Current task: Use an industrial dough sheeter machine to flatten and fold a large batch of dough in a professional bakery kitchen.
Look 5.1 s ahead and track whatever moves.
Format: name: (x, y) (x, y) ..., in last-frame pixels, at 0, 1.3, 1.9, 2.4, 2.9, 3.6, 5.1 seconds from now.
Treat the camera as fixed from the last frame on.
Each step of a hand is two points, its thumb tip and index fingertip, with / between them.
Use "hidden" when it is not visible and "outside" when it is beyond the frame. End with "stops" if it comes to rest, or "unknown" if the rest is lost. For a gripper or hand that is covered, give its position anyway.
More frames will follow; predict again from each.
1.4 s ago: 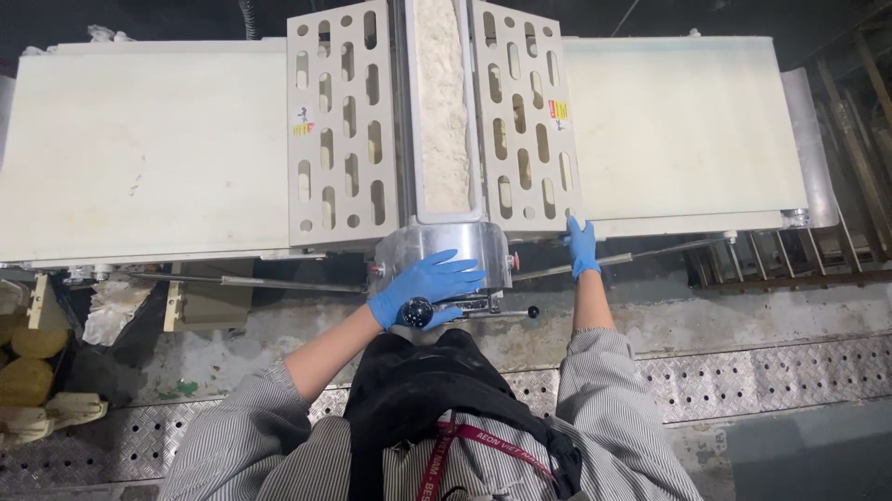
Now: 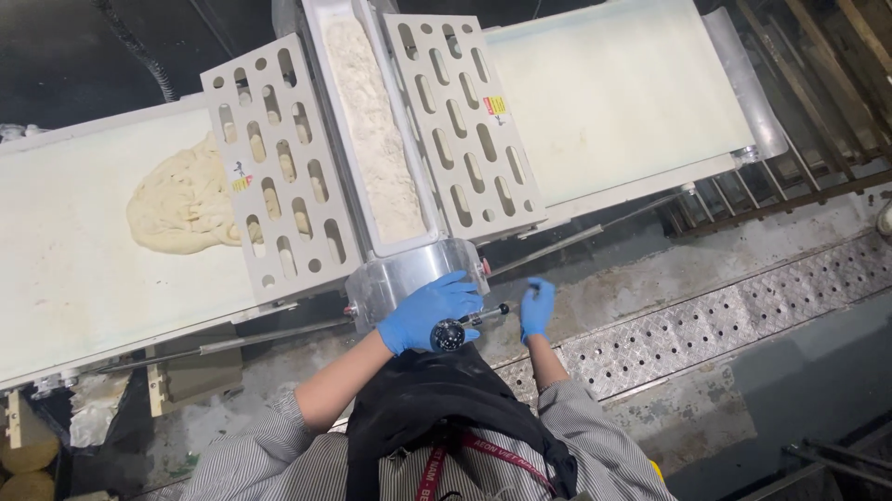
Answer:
thickness lever with large black knob: (447, 335) (447, 337) (445, 340) (482, 317) (477, 324) (475, 323) (482, 317)
metal direction control bar with black ball ends: (468, 321) (468, 321) (459, 321) hidden hidden hidden (428, 328)
right hand: (532, 288)/(531, 280) (503, 266)/(519, 240) (491, 322)/(486, 301) (492, 315)/(498, 308) (497, 311)/(499, 311) (497, 311)/(500, 308) (491, 305)/(504, 299)

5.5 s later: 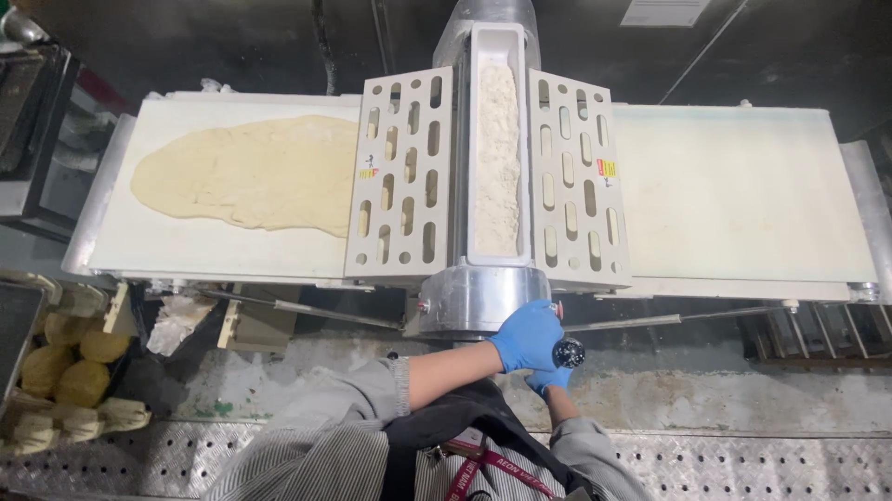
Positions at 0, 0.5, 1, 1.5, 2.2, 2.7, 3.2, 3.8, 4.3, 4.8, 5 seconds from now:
large pale dough: (251, 174) (251, 174) (251, 174) (251, 174) (251, 174) (251, 174) (719, 207) (701, 203) (744, 194) (744, 211) (753, 215)
thickness lever with large black knob: (567, 355) (563, 359) (577, 356) (592, 353) stops
metal direction control bar with black ball ends: (481, 362) (478, 368) (462, 362) (462, 362) (462, 362) (484, 381) (483, 385) (483, 369) stops
left hand: (555, 364)/(546, 346) (569, 378)/(568, 347) (564, 326)/(569, 326) (674, 317)/(662, 308) (677, 264)/(658, 248) (551, 364)/(551, 375) (527, 357)/(527, 362) (618, 242)/(598, 250) (799, 216)/(770, 216) (805, 190)/(789, 170) (817, 171)/(812, 161)
right hand: (527, 373)/(536, 346) (528, 364)/(528, 355) (586, 385)/(588, 369) (703, 318)/(706, 327) (806, 243)/(800, 260) (829, 217)/(820, 230) outside (802, 211)/(829, 188) (814, 219)/(788, 216) (800, 233)/(788, 234) (809, 239)/(799, 237)

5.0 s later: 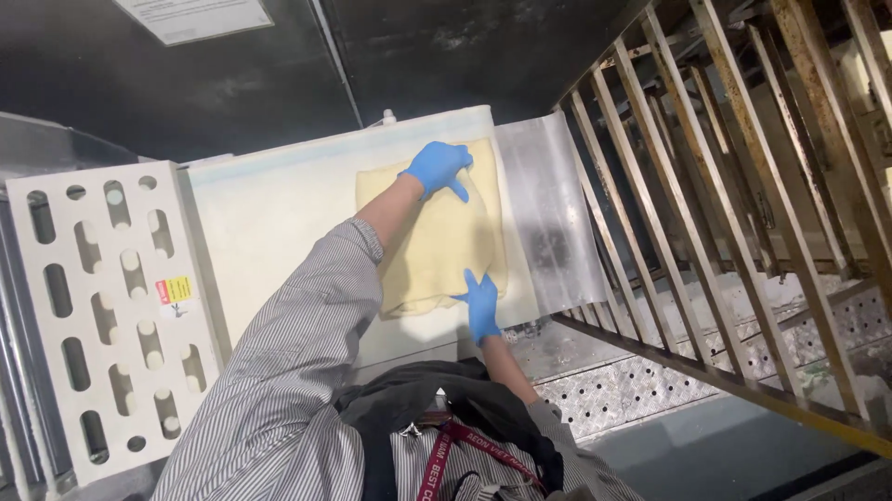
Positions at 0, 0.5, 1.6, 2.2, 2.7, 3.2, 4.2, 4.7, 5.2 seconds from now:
large pale dough: (435, 234) (446, 243) (288, 278) (295, 269) (244, 296) stops
left hand: (464, 188)/(462, 172) (471, 193)/(503, 181) (308, 367)/(290, 336) outside outside outside outside outside outside
right hand: (466, 272)/(469, 260) (481, 253)/(501, 243) (365, 334)/(343, 327) (286, 260)/(298, 211) (265, 364)/(280, 330) (239, 385)/(252, 364) (262, 363)/(276, 342) (268, 350)/(287, 331) (195, 494)/(215, 478)

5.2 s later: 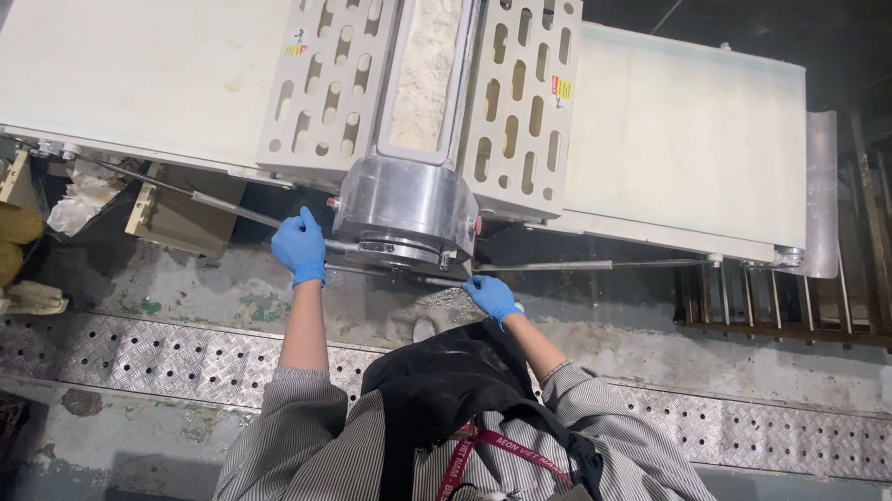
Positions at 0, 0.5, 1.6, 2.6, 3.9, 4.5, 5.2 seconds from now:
thickness lever with large black knob: (300, 238) (291, 236) (348, 239) (431, 252) (420, 251) (424, 250) (449, 264)
left hand: (305, 206)/(309, 228) (279, 207)/(297, 221) (348, 208)/(360, 235) (451, 247)/(443, 243) (447, 256)/(454, 248) (453, 253)/(459, 242) (460, 272)/(462, 254)
right hand: (462, 284)/(468, 285) (454, 294)/(465, 281) (449, 309)/(456, 271) (462, 289)/(466, 288) (462, 295)/(466, 282) (463, 296)/(468, 281) (451, 315)/(459, 276)

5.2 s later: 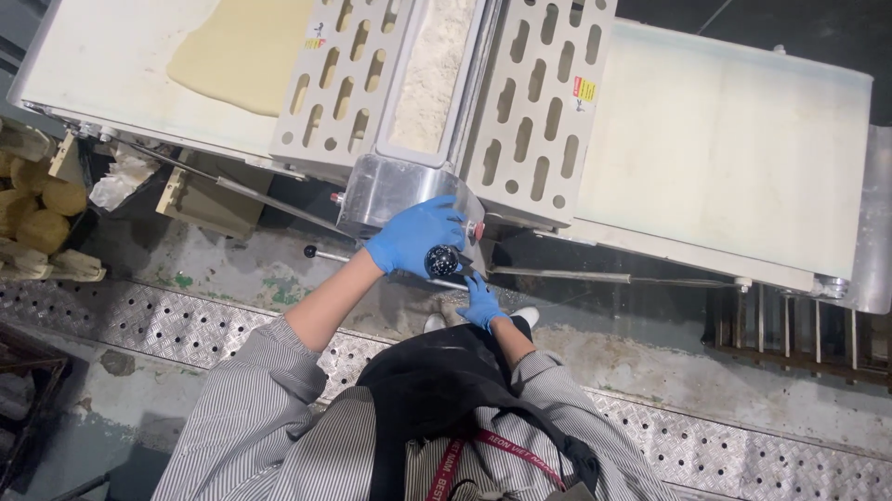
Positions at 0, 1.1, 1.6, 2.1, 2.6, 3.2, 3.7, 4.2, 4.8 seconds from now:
right hand: (456, 311)/(468, 273) (457, 309)/(466, 273) (457, 308)/(466, 273) (455, 307)/(464, 272) (467, 288)/(472, 289) stops

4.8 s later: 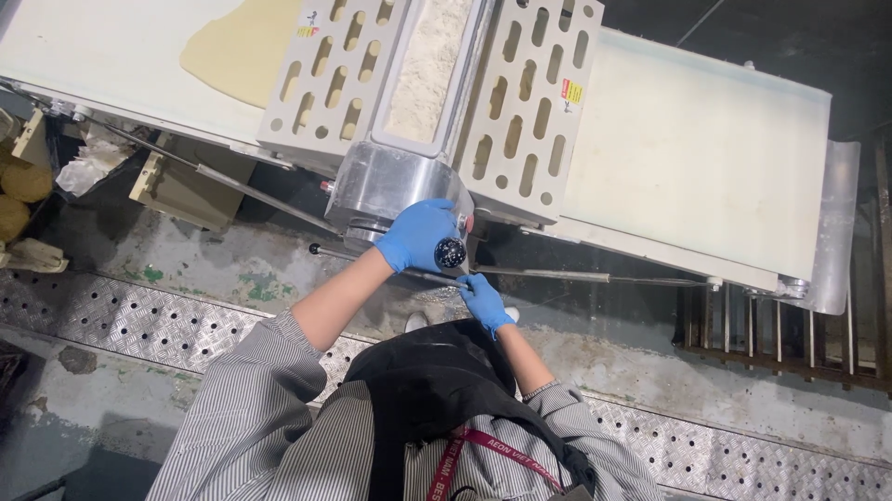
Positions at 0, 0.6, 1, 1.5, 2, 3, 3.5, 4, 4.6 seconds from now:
large pale dough: (244, 53) (244, 53) (244, 53) (244, 53) (244, 53) (244, 53) (244, 53) (672, 122) (759, 113)
left hand: (451, 258)/(440, 247) (451, 258)/(442, 244) (450, 259)/(441, 244) (452, 267)/(442, 260) (563, 294)/(563, 266) (562, 192)/(520, 158) (584, 183)/(544, 150) (622, 209)/(612, 185) (646, 210)/(645, 213)
right hand: (460, 288)/(459, 279) (459, 289)/(459, 281) (455, 292)/(462, 280) (489, 283)/(494, 275) (626, 402)/(619, 408) (682, 211)/(716, 195) (688, 173)/(719, 151) (722, 163)/(746, 140) (688, 144)/(696, 136)

